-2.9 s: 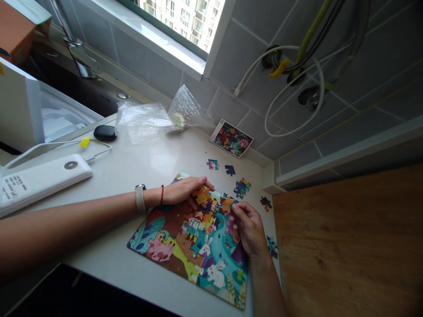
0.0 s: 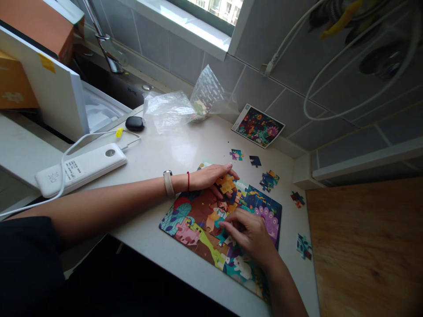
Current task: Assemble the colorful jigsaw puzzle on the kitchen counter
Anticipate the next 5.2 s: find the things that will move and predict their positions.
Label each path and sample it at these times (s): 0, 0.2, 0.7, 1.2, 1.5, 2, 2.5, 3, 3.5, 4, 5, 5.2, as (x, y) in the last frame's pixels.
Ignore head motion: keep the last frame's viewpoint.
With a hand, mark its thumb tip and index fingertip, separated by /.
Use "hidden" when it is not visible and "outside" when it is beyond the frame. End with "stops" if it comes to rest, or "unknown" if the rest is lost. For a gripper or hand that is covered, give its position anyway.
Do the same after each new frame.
dark blue puzzle piece: hidden hidden (244, 198) (251, 195) (242, 198) (243, 206) (247, 200) (238, 200) (264, 192) (251, 189) hidden hidden
left hand: (237, 164)/(241, 179) (238, 168)/(240, 180) (231, 195)/(248, 170) (236, 192)/(251, 181) (241, 194)/(248, 186) (238, 208)/(239, 202) (243, 205)/(236, 197) (243, 183)/(237, 186) (223, 144)/(229, 164) (217, 135)/(226, 159) (229, 153)/(232, 172) (229, 157)/(232, 174)
right hand: (223, 221)/(227, 227) (238, 210)/(237, 214) (236, 203)/(243, 188) (252, 203)/(262, 198) (251, 203)/(250, 196) (253, 201)/(253, 202) (255, 201)/(256, 193) (244, 208)/(248, 191) (269, 196)/(274, 201) (254, 196)/(254, 195) (274, 194)/(273, 199) (270, 195)/(272, 192)

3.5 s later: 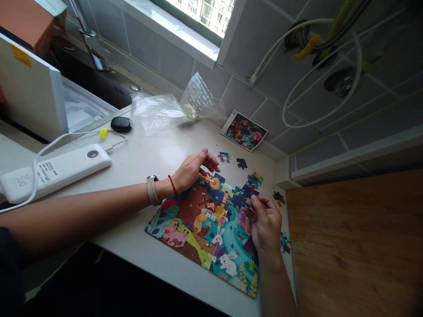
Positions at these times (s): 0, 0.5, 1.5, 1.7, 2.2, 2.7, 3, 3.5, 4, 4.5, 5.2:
dark blue puzzle piece: (249, 192) (237, 189) hidden hidden (260, 191) (267, 195) (262, 192) (263, 190) (250, 189) hidden hidden
left hand: (211, 147)/(216, 166) (204, 139)/(213, 161) (215, 155)/(219, 173) (216, 159)/(219, 176) (217, 173)/(218, 184) (218, 175)/(218, 184) (214, 164)/(217, 175) (206, 151)/(211, 162) (205, 148)/(209, 156) (203, 145)/(205, 154) (208, 148)/(207, 156)
right hand: (252, 195)/(257, 200) (239, 196)/(240, 195) (257, 194)/(257, 198) (254, 195)/(256, 192) (249, 186)/(255, 185) (256, 190)/(261, 191) (261, 192)/(266, 192) (271, 191)/(270, 189) (261, 191)/(258, 189) (250, 191)/(245, 190) (246, 192)/(241, 190)

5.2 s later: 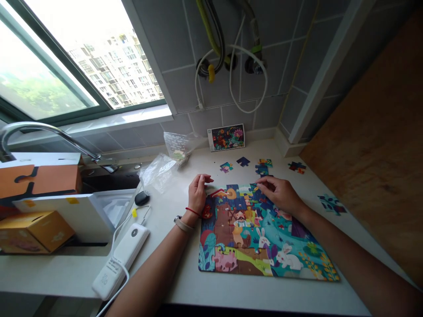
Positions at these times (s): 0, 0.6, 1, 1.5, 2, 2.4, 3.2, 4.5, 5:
orange and dark puzzle piece: (297, 167) (297, 167) (297, 167) (297, 167) (293, 167) (294, 168) (245, 192) (233, 206) (234, 206)
left hand: (204, 174)/(210, 179) (204, 175)/(211, 179) (204, 174)/(211, 179) (206, 175)/(212, 180) (199, 176)/(210, 179) (200, 177)/(210, 180) (221, 188)/(223, 186) (230, 204)/(231, 196) (232, 212)/(229, 184)
right hand: (258, 185)/(255, 185) (258, 186)/(255, 186) (257, 187)/(253, 187) (272, 174)/(268, 172) (292, 171)/(293, 160) (290, 172)/(293, 159) (245, 200)/(249, 199) (240, 219)/(237, 215) (241, 225)/(234, 214)

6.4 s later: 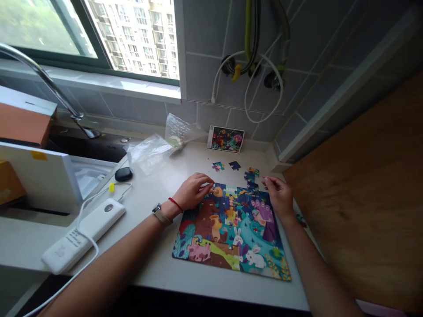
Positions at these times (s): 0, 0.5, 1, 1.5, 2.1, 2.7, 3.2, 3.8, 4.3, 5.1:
dark blue puzzle piece: (252, 186) (252, 186) (258, 187) (267, 185) stops
teal and pink puzzle piece: (218, 166) (218, 166) (218, 166) (218, 166) (218, 166) (218, 166) (220, 167) (221, 190) stops
left hand: (213, 184)/(214, 187) (213, 185)/(215, 188) (214, 188)/(216, 191) (214, 188)/(215, 192) (208, 183)/(213, 180) (207, 180)/(211, 177) (207, 180)/(211, 177) (220, 194)/(222, 187) (221, 190)/(217, 189) (219, 198)/(218, 198)
right hand: (265, 177)/(262, 177) (254, 183)/(254, 180) (248, 187)/(249, 183) (259, 183)/(258, 181) (230, 176)/(228, 173) (218, 170)/(225, 167) (217, 171)/(222, 163) (224, 193)/(223, 176) (228, 192)/(227, 191) (231, 192)/(230, 190)

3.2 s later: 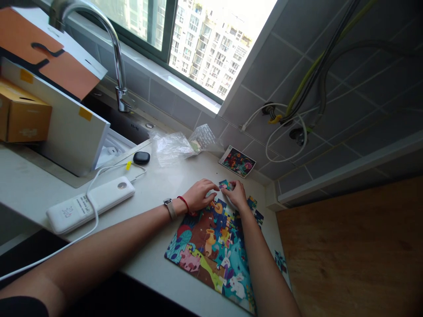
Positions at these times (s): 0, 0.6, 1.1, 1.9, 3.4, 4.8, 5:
teal and pink puzzle piece: (225, 185) (227, 208) (229, 209) (228, 210) (228, 207) (226, 206) (225, 207)
left hand: (215, 193)/(219, 192) (227, 212)/(230, 206) (230, 210)/(223, 206) (222, 215)/(220, 215) (223, 206)/(222, 203) (222, 209)/(217, 204) (221, 211)/(217, 206)
right hand: (222, 188)/(228, 182) (230, 212)/(232, 197) (234, 214)/(231, 212) (237, 214)/(233, 211) (235, 213)/(233, 211) (230, 212)/(230, 210) (229, 213)/(230, 211)

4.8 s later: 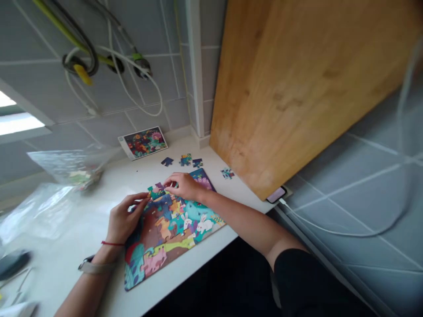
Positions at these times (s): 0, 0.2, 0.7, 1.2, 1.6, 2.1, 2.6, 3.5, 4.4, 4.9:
teal and pink puzzle piece: (156, 190) (157, 191) (162, 190) (160, 190) (160, 191) (160, 190) (165, 182) (168, 208) hidden hidden
left hand: (148, 199)/(147, 197) (151, 200)/(149, 198) (151, 199)/(151, 198) (148, 198)/(151, 197) (149, 198)/(151, 197) (150, 197)/(150, 197) (111, 195)/(127, 195) (170, 243)/(167, 201) (184, 240)/(169, 198) (183, 236)/(165, 194)
right hand: (164, 189)/(162, 188) (166, 190)/(164, 189) (169, 191)/(166, 190) (170, 191)/(166, 190) (170, 191)/(166, 191) (170, 191)/(166, 191) (173, 182)/(171, 181) (167, 216)/(174, 212) (171, 212)/(174, 211) (175, 220)/(181, 213)

